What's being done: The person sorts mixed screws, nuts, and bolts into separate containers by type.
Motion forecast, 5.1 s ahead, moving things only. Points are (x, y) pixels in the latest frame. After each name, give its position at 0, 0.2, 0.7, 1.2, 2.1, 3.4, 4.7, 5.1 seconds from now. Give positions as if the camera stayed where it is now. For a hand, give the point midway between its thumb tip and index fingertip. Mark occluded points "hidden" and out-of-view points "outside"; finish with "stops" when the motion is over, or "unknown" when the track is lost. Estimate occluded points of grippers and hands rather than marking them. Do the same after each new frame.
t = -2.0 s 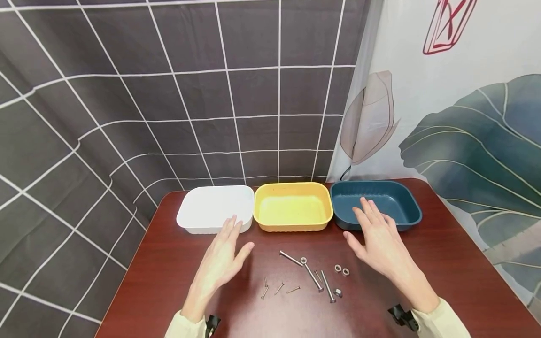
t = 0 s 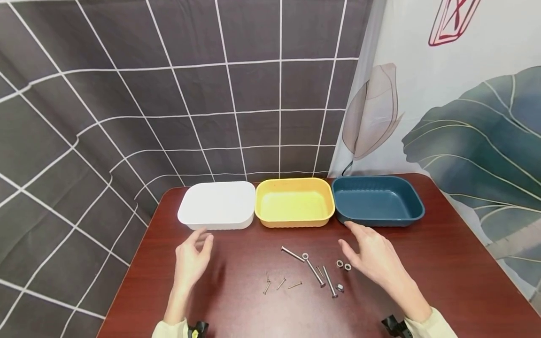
left hand: (212, 233) (205, 230) (189, 224) (177, 219) (176, 217) (181, 218) stops
right hand: (348, 234) (347, 235) (344, 237) (339, 248) (335, 255) (308, 277) (297, 290) (300, 290)

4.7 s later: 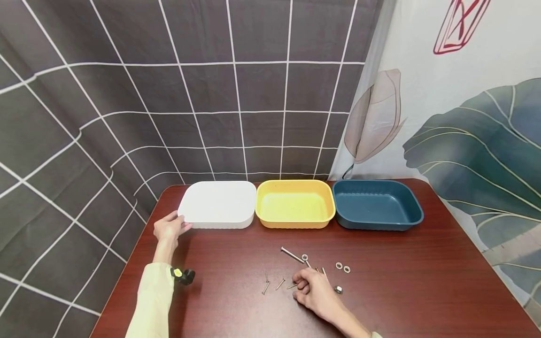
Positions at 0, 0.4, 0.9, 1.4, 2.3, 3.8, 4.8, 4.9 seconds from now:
small brass-toned screw: (292, 286) (295, 291) (295, 291) (294, 285) (282, 253) (233, 206) (229, 219) (229, 219)
right hand: (297, 291) (300, 291) (298, 293) (297, 288) (287, 254) (236, 203) (245, 200) (249, 201)

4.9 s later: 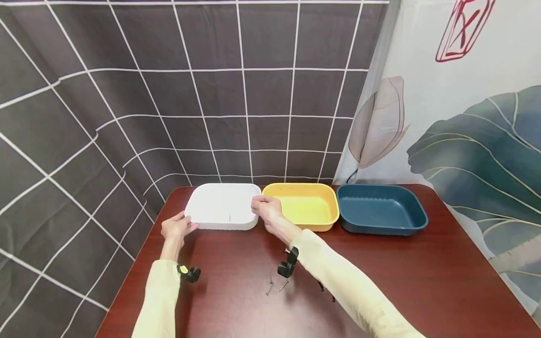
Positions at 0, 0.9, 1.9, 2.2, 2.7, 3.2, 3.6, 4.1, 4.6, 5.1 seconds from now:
small silver screw: (284, 285) (284, 285) (284, 285) (284, 285) (284, 285) (284, 285) (284, 285) (285, 288) (285, 286) (284, 261)
right hand: (254, 203) (274, 222) (289, 255) (291, 265) (293, 279) (290, 285) (289, 290) (291, 289) (292, 287) (292, 265)

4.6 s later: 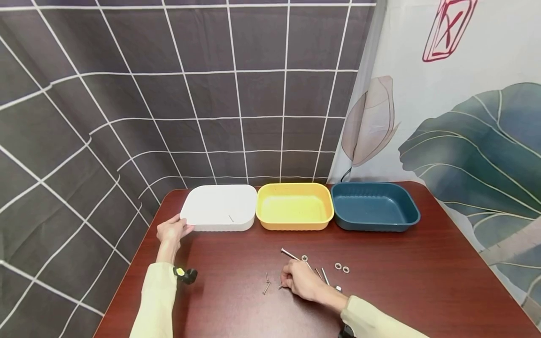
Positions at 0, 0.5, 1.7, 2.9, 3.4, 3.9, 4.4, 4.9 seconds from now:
small silver screw: (281, 284) (280, 260) (265, 228) (241, 208) (238, 206) stops
right hand: (288, 286) (287, 264) (269, 231) (245, 207) (242, 204) (241, 207) (257, 225) (268, 244)

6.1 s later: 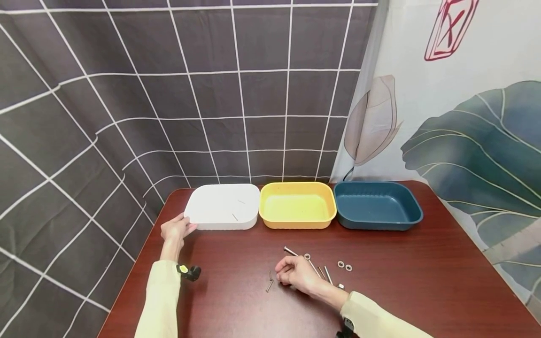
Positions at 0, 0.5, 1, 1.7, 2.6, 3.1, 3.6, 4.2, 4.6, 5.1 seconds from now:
small metal screw: (270, 287) (270, 287) (270, 287) (270, 290) (272, 290) (271, 280) (269, 253) (258, 230) (254, 218) (248, 211)
right hand: (281, 279) (277, 288) (274, 295) (276, 294) (277, 295) (278, 283) (273, 258) (262, 236) (257, 223) (251, 216)

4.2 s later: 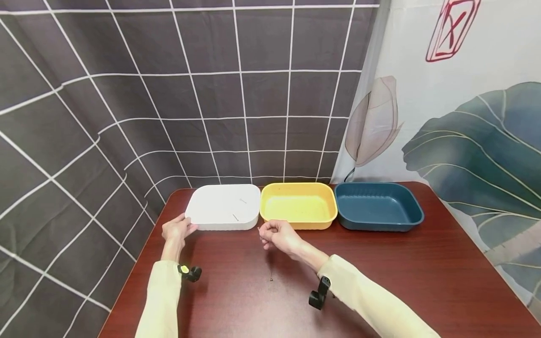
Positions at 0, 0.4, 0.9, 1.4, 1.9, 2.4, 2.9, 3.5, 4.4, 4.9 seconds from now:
small metal screw: (259, 230) (255, 218) (249, 211) (245, 207) (240, 218) stops
right hand: (263, 236) (258, 223) (252, 216) (248, 208) (251, 205) (261, 216) (268, 231) (272, 254) (274, 263) (272, 270)

